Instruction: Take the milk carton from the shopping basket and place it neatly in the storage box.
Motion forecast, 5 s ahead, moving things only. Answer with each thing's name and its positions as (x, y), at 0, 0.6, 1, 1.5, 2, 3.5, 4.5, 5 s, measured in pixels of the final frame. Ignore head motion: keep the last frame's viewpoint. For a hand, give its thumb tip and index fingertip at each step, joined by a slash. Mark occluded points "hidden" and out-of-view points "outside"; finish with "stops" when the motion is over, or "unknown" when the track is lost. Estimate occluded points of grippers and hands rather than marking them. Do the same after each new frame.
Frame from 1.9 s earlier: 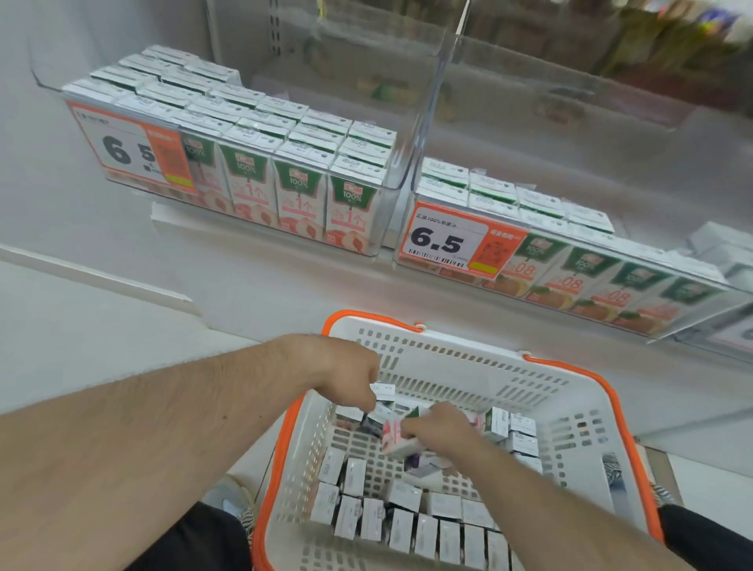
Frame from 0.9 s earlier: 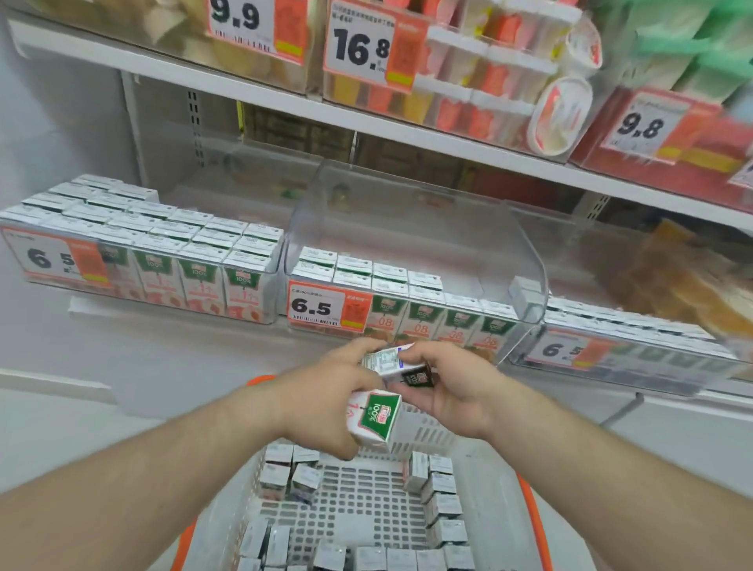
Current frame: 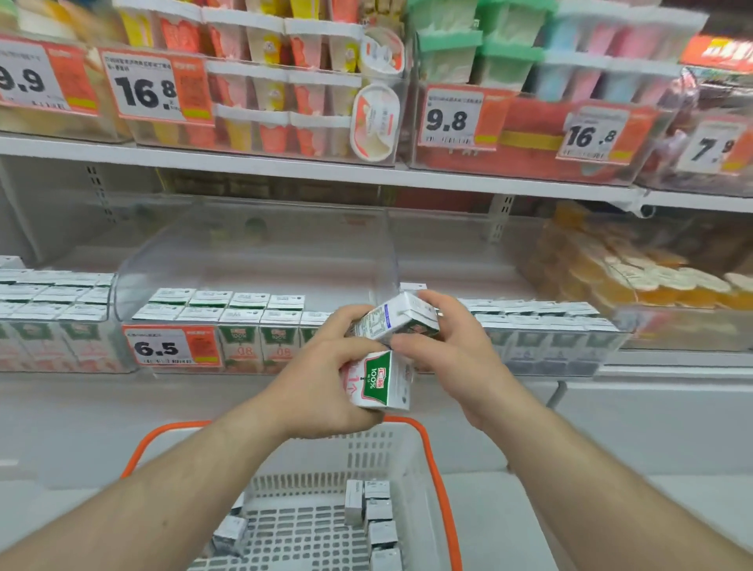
purple grape juice carton: (398, 318) (454, 295) (480, 254) (451, 286) (445, 293) hidden hidden hidden
pink peach juice carton: (379, 380) (425, 362) (428, 369) (426, 366) (426, 365) (95, 294) (40, 262) (34, 261)
left hand: (382, 408)/(400, 366) (421, 388)/(427, 352) (426, 391)/(426, 353) (428, 382)/(427, 342) (427, 380)/(431, 339) (134, 331)/(104, 270) (28, 303)/outside (10, 306)/outside
right hand: (391, 345)/(403, 297) (452, 311)/(465, 277) (473, 265)/(490, 240) (439, 296)/(440, 285) (442, 289)/(447, 297) (91, 318)/(85, 274) (49, 264)/(50, 270) (42, 248)/(53, 253)

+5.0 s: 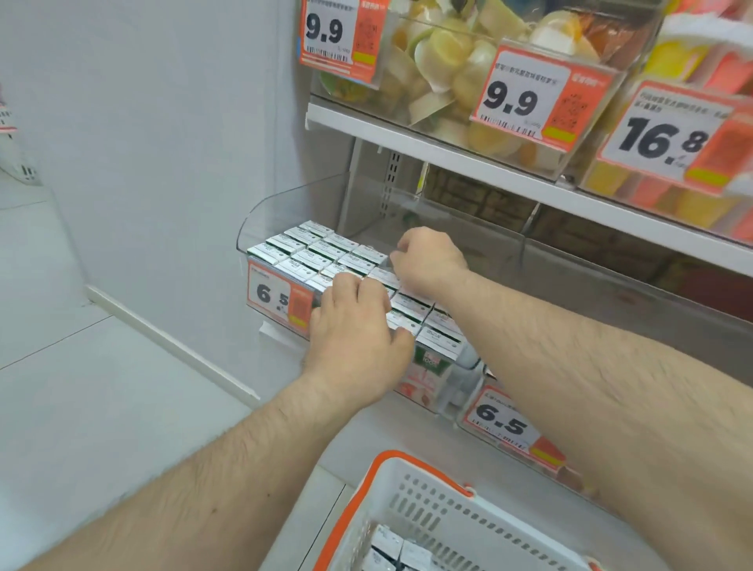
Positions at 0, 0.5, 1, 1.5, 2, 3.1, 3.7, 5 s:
left hand: (401, 320)/(388, 306) (419, 534)/(412, 523) (427, 553)/(413, 539) (432, 558)/(412, 556) outside/(447, 503) outside outside outside
right hand: (399, 252)/(398, 256) (482, 500)/(477, 520) outside/(407, 561) outside/(397, 565) outside/(469, 569) outside outside outside

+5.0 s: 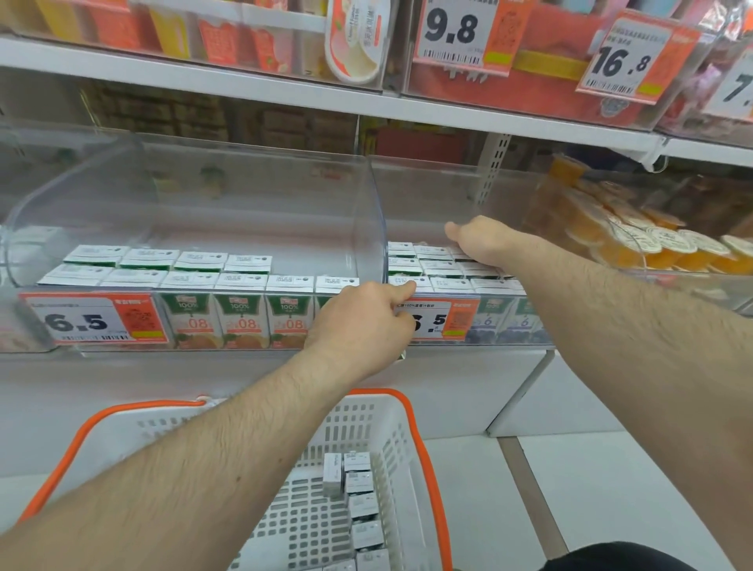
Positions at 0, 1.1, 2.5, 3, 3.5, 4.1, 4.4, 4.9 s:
pink peach juice carton: (400, 353) (324, 384) outside outside outside stops
left hand: (397, 309)/(415, 277) (300, 275)/(330, 287) outside outside outside (15, 446)/(13, 448) (76, 455)/(88, 456) (87, 443)/(103, 445)
right hand: (452, 222)/(466, 232) (410, 206)/(432, 263) outside outside outside outside/(20, 395) (156, 487)/(167, 483) (142, 502)/(173, 478)

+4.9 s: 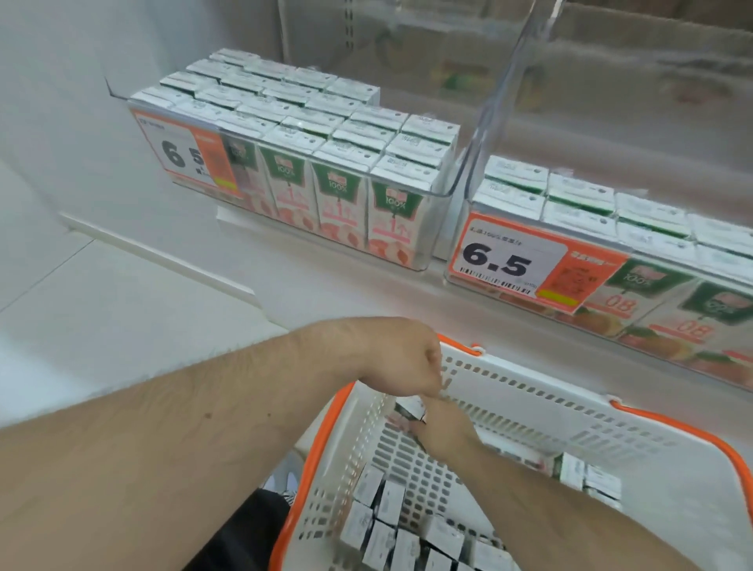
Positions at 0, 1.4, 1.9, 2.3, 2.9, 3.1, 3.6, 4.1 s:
pink peach juice carton: (407, 413) (674, 540) outside outside outside outside outside outside
left hand: (435, 379)/(433, 380) outside outside outside outside outside outside outside
right hand: (396, 413)/(414, 399) outside outside outside outside outside outside outside

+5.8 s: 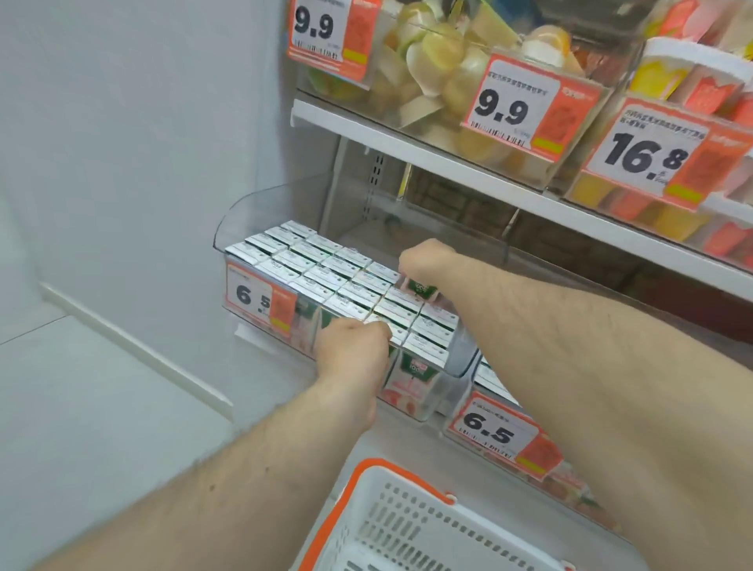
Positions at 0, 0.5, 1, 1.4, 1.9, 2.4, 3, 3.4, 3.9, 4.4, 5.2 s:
pink peach juice carton: (419, 284) (427, 297) (436, 314) stops
orange juice carton: hidden hidden outside outside outside outside outside outside outside outside (711, 472)
orange juice carton: hidden hidden outside outside outside outside outside outside outside outside (607, 548)

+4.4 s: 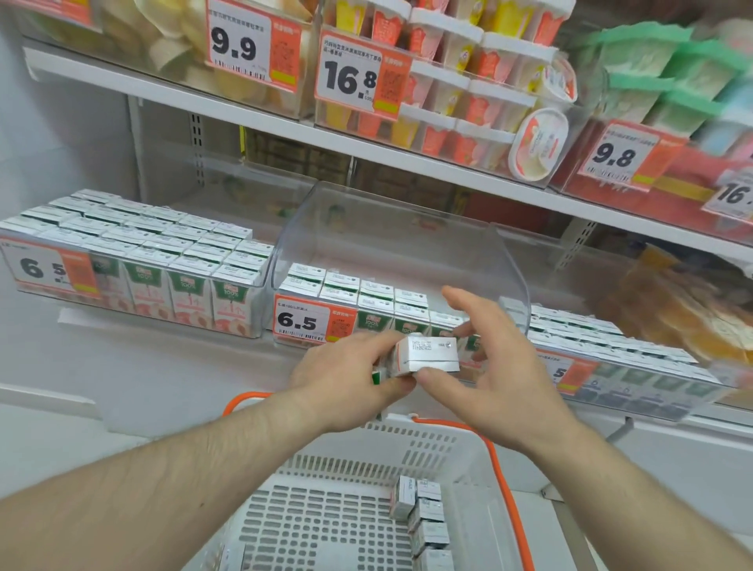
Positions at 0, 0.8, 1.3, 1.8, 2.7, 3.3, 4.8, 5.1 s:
orange juice carton: (424, 356) (450, 305) (430, 302) stops
orange juice carton: (379, 374) (376, 368) (388, 361) (376, 375) (402, 330) (476, 286) (437, 306) (437, 306)
left hand: (420, 370)/(418, 334) (391, 361)/(384, 286) (407, 337)/(398, 286) (365, 290)/(400, 318) (415, 355)/(408, 340) (385, 372)/(397, 294) (293, 512)/(293, 485) (290, 502)/(283, 492)
right hand: (420, 370)/(438, 287) (441, 295)/(450, 306) (422, 263)/(428, 312) (397, 341)/(380, 298) (395, 304)/(418, 260) (479, 269)/(489, 269) (281, 569)/(278, 532) outside

